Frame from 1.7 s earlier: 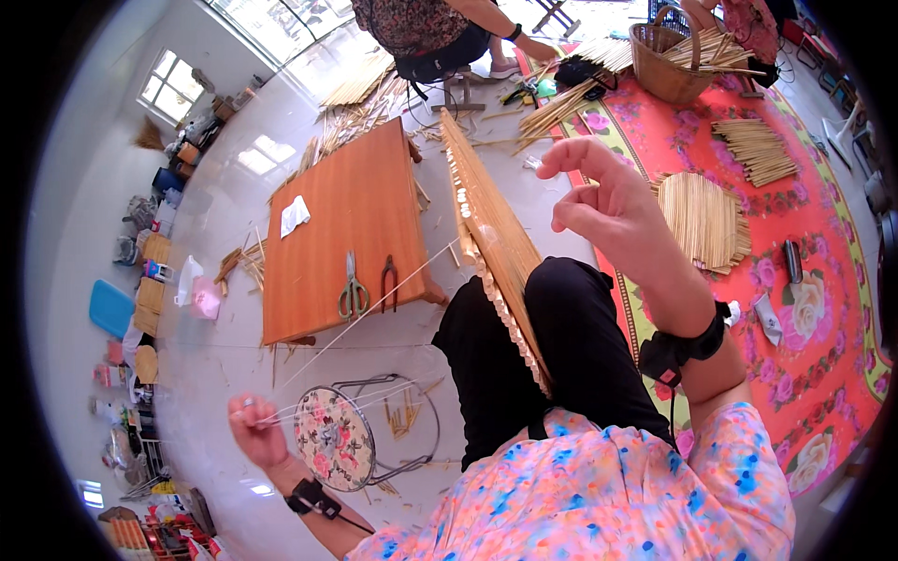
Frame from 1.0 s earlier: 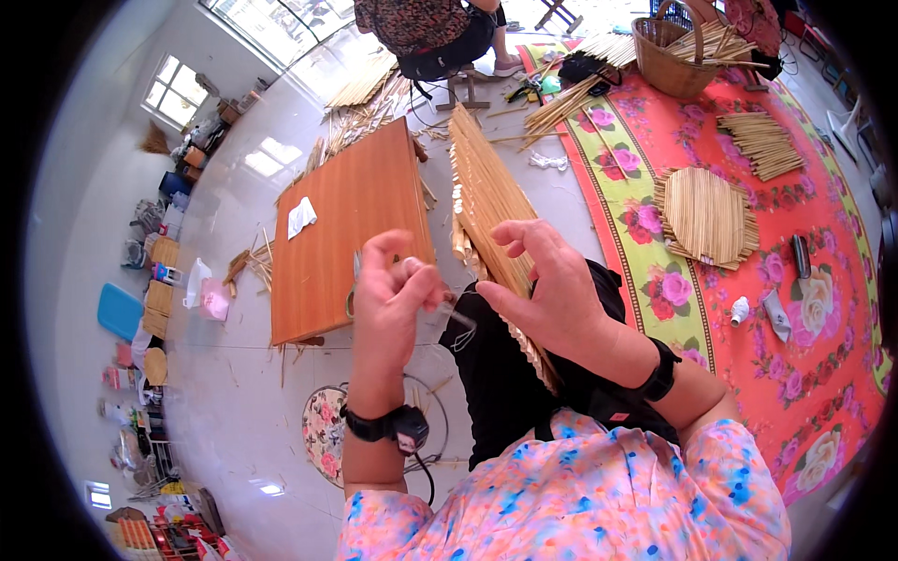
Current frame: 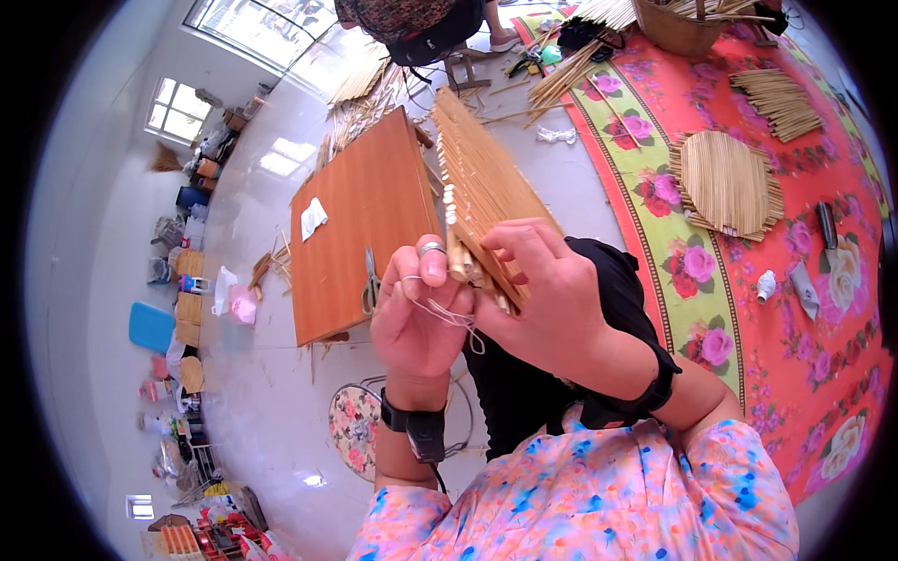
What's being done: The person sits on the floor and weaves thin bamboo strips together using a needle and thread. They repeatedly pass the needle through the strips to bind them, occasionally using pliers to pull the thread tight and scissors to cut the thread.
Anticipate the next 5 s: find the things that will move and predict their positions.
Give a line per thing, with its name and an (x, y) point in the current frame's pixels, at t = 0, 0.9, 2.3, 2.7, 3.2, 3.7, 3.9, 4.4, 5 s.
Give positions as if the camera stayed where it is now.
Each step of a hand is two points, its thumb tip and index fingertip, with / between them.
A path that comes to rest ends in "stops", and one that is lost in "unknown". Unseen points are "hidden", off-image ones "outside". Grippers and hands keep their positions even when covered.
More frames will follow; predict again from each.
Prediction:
woven bamboo strip panel: (488, 203) (493, 193) (513, 231) stops
white thread: (452, 314) (477, 288) (410, 396) (359, 402) (339, 427) (303, 442) (340, 431) (396, 404) (517, 497)
left hand: (389, 286)/(404, 297) (449, 256)/(469, 268) (257, 369)/(307, 310) (208, 414)/(229, 344) (196, 436)/(215, 353) (188, 441)/(196, 367) (196, 431)/(208, 366) (303, 354)/(310, 324) (351, 335)/(326, 320)
right hand: (478, 286)/(493, 241) (524, 241)/(541, 214) (455, 392)/(445, 366) (513, 345)/(503, 317) (525, 433)/(479, 408) (459, 434)/(435, 422) (406, 426)/(386, 400) (517, 467)/(518, 458) outside/(654, 554)

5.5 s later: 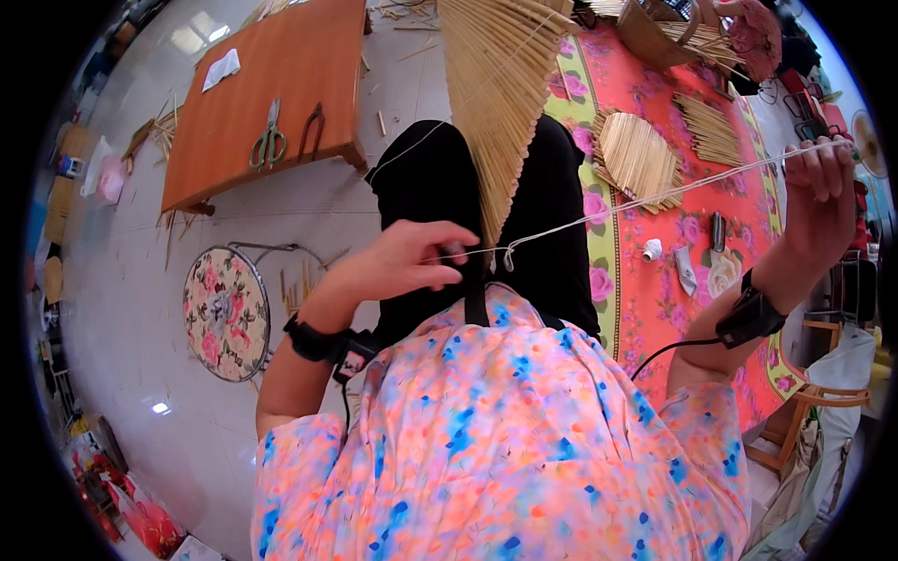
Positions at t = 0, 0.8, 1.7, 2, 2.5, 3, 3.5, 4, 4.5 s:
white thread: (561, 229) (547, 148) (632, 191) (654, 168) (561, 183) (508, 194) (494, 206) (499, 209) (463, 235)
sewing needle: hidden hidden hidden (652, 152) (730, 99) (721, 82) (722, 77) (744, 86) (764, 108)
left hand: (458, 277)/(471, 247) (261, 202)/(254, 218) (563, 176)/(570, 73) (638, 187)/(651, 146) (522, 228)/(522, 223) (419, 186)/(420, 184) (420, 188)/(419, 187) (406, 191)/(407, 185) (383, 214)/(381, 201)
right hand: (843, 161)/(843, 161) (761, 177)/(762, 173) (724, 161)/(720, 155) (660, 169)/(667, 156) (734, 104)/(726, 98) (726, 87)/(721, 83) (725, 78)/(721, 78) (745, 86)/(743, 88) (763, 101)/(762, 104)

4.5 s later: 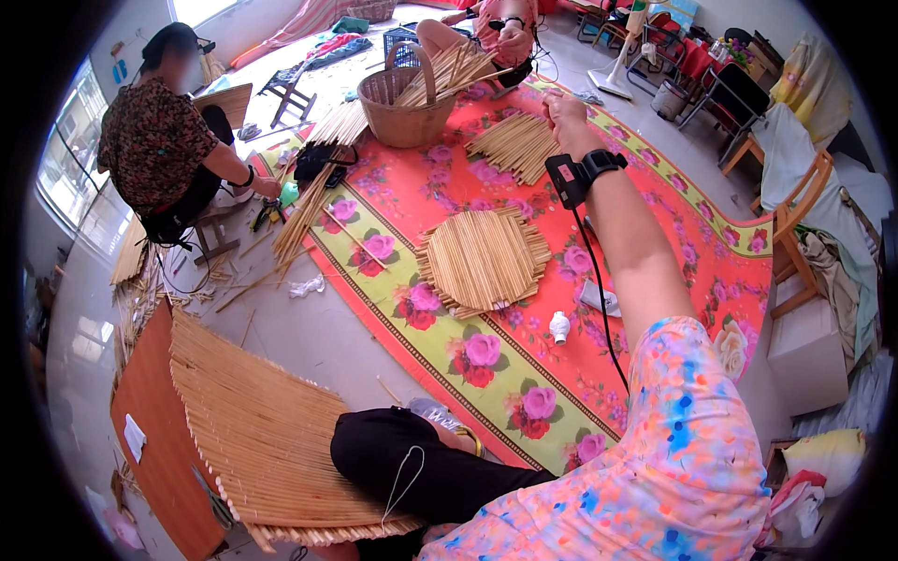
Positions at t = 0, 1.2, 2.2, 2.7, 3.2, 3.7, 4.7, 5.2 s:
white thread: (401, 484) hidden hidden hidden hidden (405, 487) outside outside
sewing needle: (546, 98) (560, 75) hidden hidden hidden hidden hidden hidden
right hand: (539, 91)/(541, 96) (559, 67)/(558, 71) (558, 87)/(565, 87) (563, 86)/(567, 88) (545, 85)/(548, 88) (410, 239)/(406, 238) outside (367, 547)/(364, 545)

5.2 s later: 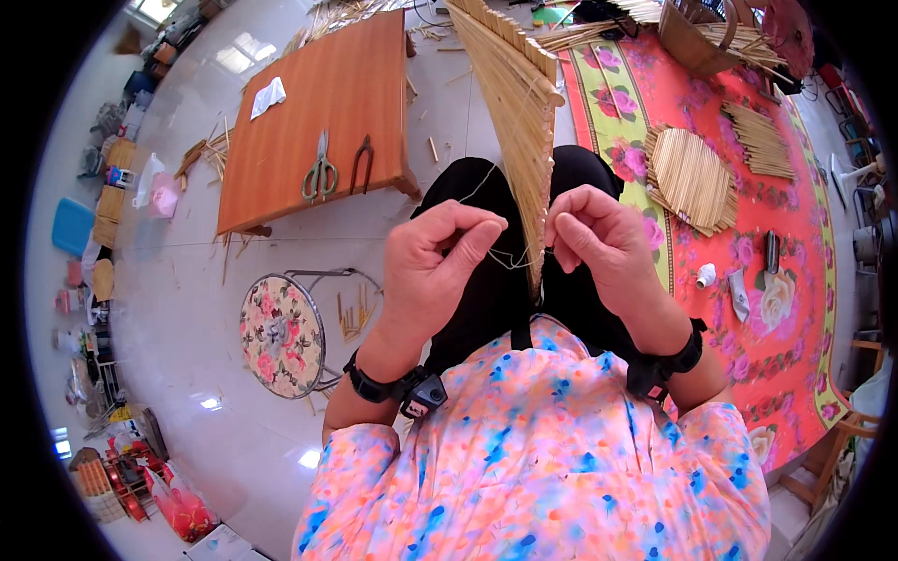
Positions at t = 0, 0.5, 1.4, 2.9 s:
white thread: (508, 258) (505, 250) (559, 254) (555, 254)
left hand: (494, 225)/(497, 227) (513, 208)/(519, 211) (528, 249)/(543, 229) (545, 233)/(559, 227)
right hand: (560, 218)/(552, 218) (518, 232)/(503, 233) (572, 261)/(578, 249) (575, 264)/(574, 245)

